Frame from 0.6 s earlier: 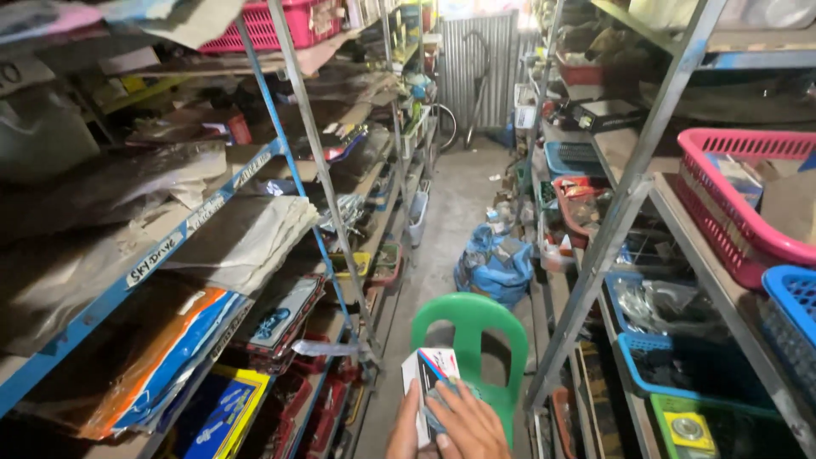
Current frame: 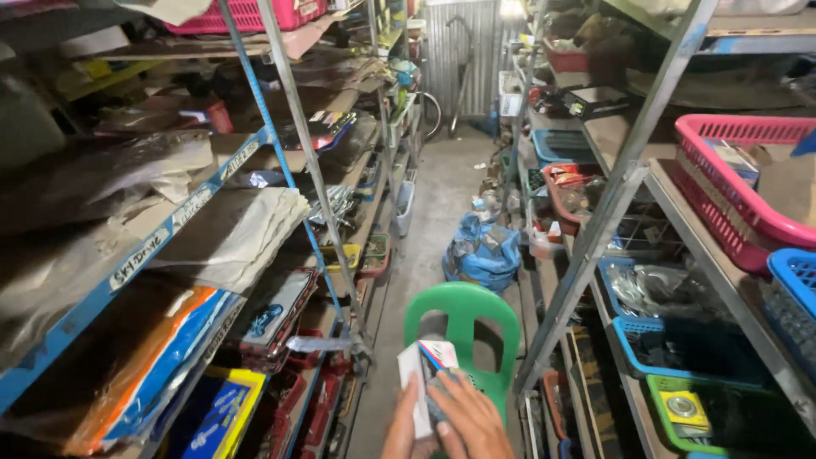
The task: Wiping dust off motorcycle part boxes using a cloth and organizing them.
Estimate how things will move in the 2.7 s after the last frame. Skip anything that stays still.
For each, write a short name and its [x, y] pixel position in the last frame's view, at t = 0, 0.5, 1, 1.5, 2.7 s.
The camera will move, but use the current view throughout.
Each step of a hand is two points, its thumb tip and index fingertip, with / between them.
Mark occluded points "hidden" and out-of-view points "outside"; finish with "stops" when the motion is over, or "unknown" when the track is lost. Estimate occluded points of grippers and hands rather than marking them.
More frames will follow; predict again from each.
small white and black parts box: [427, 380] [388, 362] [375, 377] [383, 361] [458, 398]
blue-grey cloth: [441, 395] [400, 382] [367, 389] [374, 371] [485, 369]
left hand: [412, 386]/[428, 380] [373, 363]/[393, 348] [362, 379]/[373, 360] [373, 362]/[383, 344] [445, 388]/[460, 371]
right hand: [442, 428]/[435, 393] [384, 415]/[382, 380] [359, 420]/[359, 385] [377, 398]/[372, 365] [480, 385]/[475, 347]

